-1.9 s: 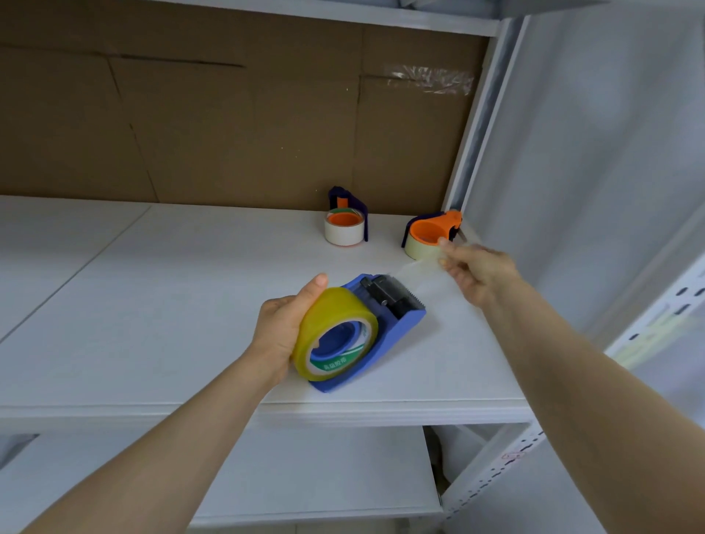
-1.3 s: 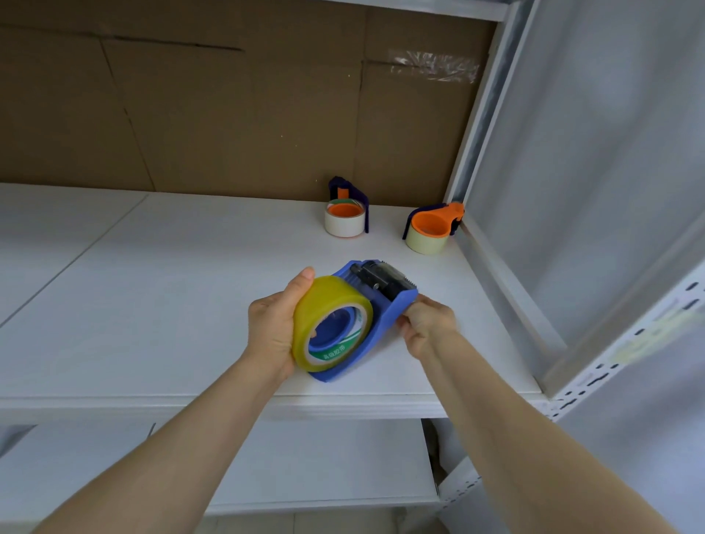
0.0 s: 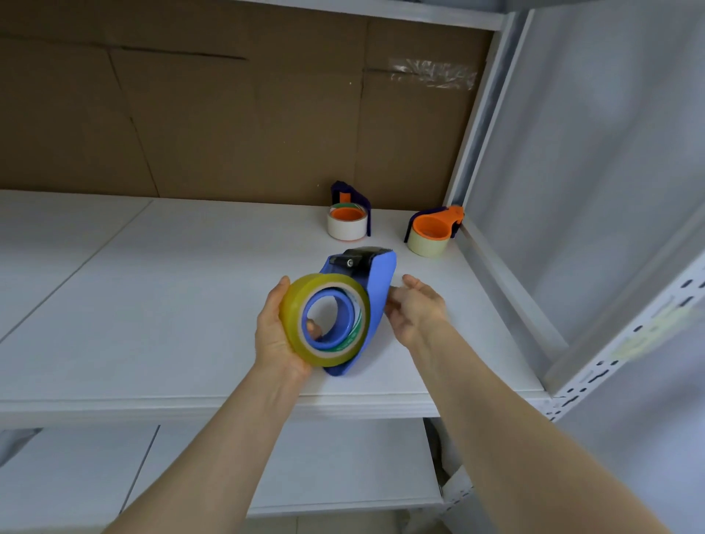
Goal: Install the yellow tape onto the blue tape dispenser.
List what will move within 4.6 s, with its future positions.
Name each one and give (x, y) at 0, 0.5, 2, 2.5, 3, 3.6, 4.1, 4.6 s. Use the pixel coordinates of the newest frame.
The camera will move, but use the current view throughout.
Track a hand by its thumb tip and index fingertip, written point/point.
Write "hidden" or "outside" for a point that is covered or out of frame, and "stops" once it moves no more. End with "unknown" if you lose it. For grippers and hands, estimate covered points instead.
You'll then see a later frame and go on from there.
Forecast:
blue tape dispenser with yellow tape: (339, 312) (357, 300) (330, 304) (345, 300) (346, 298) (352, 277) (395, 278) (404, 285)
strip of clear tape: hidden hidden (411, 266) (405, 236) (414, 297) (484, 396) (488, 437) (487, 440)
left hand: (291, 277)/(314, 293) (317, 263)/(333, 289) (308, 245)/(315, 281) (344, 232)/(332, 278) (316, 257)/(321, 282) (312, 262)/(323, 268) (356, 252)/(365, 260) (363, 254)/(375, 269)
right hand: (384, 298)/(399, 276) (396, 269)/(382, 260) (387, 250)/(386, 256) (400, 241)/(423, 240) (409, 290)/(428, 298) (438, 371)/(456, 380) (463, 392)/(471, 403) (460, 390)/(477, 414)

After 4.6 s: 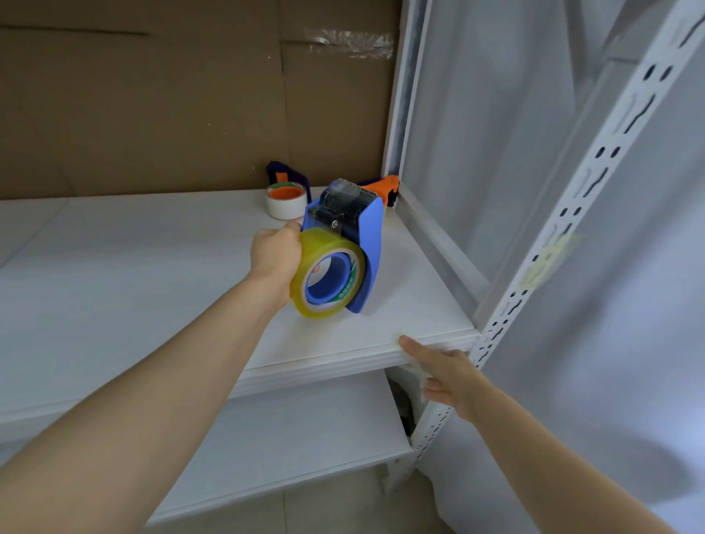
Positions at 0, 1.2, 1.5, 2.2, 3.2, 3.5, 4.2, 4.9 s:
blue tape dispenser with yellow tape: (337, 250) (338, 257) (344, 248) (321, 256) (339, 244) (348, 242) (352, 242) (353, 247)
left hand: (295, 225)/(307, 237) (292, 213)/(296, 256) (296, 210)/(302, 248) (280, 211)/(287, 248) (334, 237)/(329, 242) (357, 265)/(357, 245) (363, 249)/(362, 232) (344, 202)/(341, 231)
right hand: (400, 339)/(417, 357) (387, 228)/(384, 241) (385, 222)/(377, 238) (334, 226)/(346, 222) (367, 175)/(375, 187) (373, 171)/(381, 183) (385, 160)/(392, 169) (403, 157)/(411, 167)

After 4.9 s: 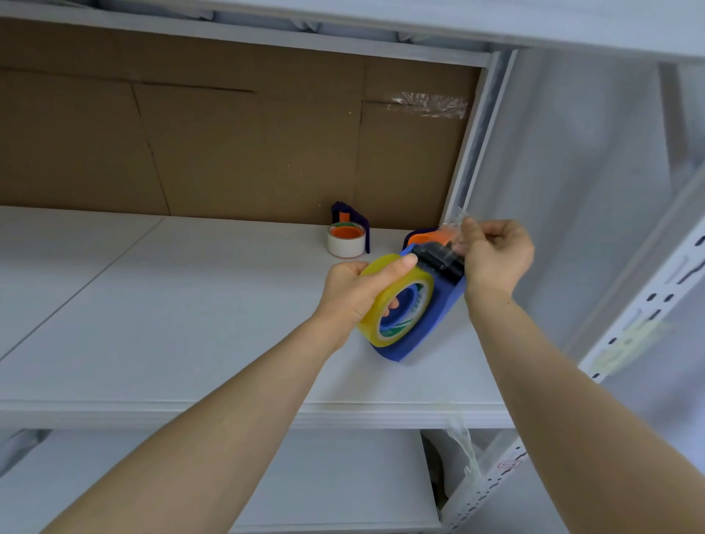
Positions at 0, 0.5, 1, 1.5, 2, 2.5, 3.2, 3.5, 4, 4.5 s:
blue tape dispenser with yellow tape: (411, 301) (401, 295) (403, 291) (399, 279) (396, 286) (401, 290) (392, 275) (395, 285) (422, 288) (388, 282)
left hand: (408, 256)/(401, 283) (391, 254)/(385, 281) (389, 256)/(383, 278) (377, 249)/(371, 269) (381, 254)/(376, 275) (385, 255)/(378, 277) (347, 238)/(351, 261) (346, 256)/(371, 265) (394, 293)/(389, 295) (369, 285)/(360, 293)
right hand: (470, 217)/(478, 229) (451, 231)/(460, 241) (430, 262)/(423, 263) (431, 262)/(425, 260) (430, 231)/(426, 243) (430, 237)/(430, 243) (414, 258)/(399, 272) (383, 302)/(395, 293) (419, 302)/(428, 296) (383, 297)/(392, 289)

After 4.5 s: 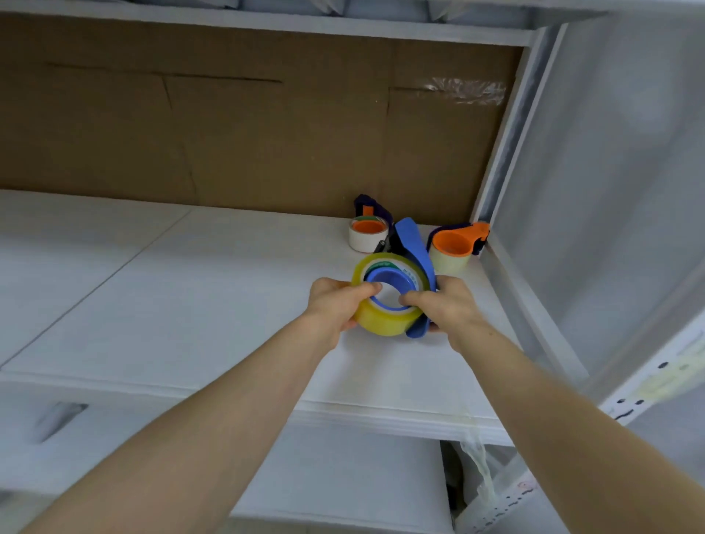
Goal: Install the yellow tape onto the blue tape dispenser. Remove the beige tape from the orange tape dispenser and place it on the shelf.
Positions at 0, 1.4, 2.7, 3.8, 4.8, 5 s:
blue tape dispenser with yellow tape: (397, 284) outside outside stops
left hand: (382, 284)/(373, 292) outside outside (14, 273)/(31, 277) (380, 260)/(387, 259) (388, 243)/(392, 247)
right hand: (398, 297)/(408, 289) outside outside (45, 288)/(79, 279) (442, 292)/(442, 287) (448, 267)/(463, 251)

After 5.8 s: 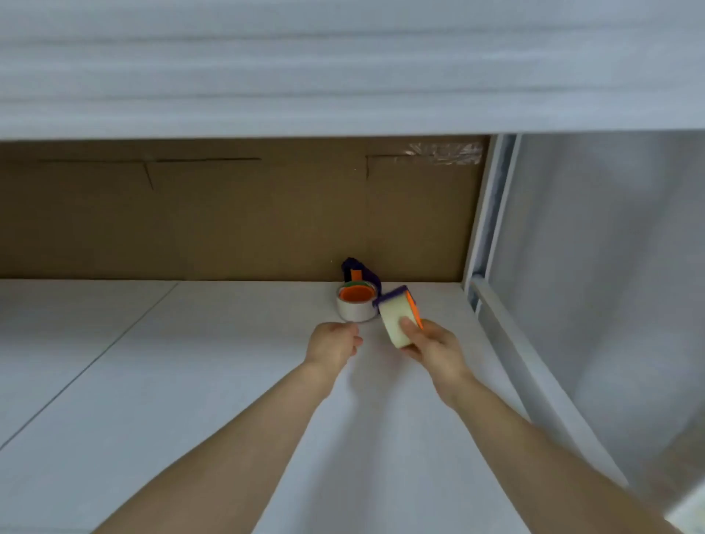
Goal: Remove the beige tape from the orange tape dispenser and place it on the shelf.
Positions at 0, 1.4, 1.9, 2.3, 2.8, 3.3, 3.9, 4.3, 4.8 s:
orange tape dispenser: (403, 305) (367, 395) (382, 390) (438, 369) stops
beige tape roll: (399, 319) (393, 386) (444, 338) (462, 340) (279, 322) outside outside outside outside
left hand: (355, 330)/(362, 336) (354, 397)/(370, 339) (337, 420)/(355, 378) (394, 365)/(396, 313) (214, 370)/(221, 322) outside outside outside outside
right hand: (400, 323)/(401, 332) (388, 421)/(384, 388) (438, 349)/(445, 346) (456, 350)/(471, 336) (264, 344)/(282, 302) outside outside outside outside

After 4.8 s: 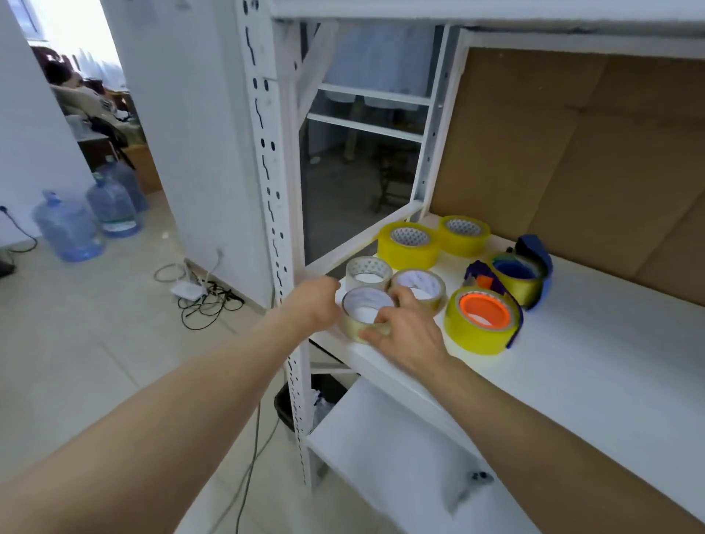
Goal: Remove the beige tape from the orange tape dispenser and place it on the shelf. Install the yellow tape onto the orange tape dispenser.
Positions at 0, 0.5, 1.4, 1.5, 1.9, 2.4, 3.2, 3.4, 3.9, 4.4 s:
yellow tape roll: (409, 244) (409, 244) (411, 233) (420, 219) (584, 271) outside hidden hidden hidden hidden
left hand: (331, 302)/(334, 283) (357, 273)/(359, 268) (372, 245)/(376, 245) (379, 243)/(380, 241) (469, 276)/(470, 277) outside unknown
right hand: (362, 328)/(374, 323) (429, 256)/(423, 254) (408, 244)/(418, 241) (415, 228)/(427, 231) (598, 223)/(587, 264) outside unknown

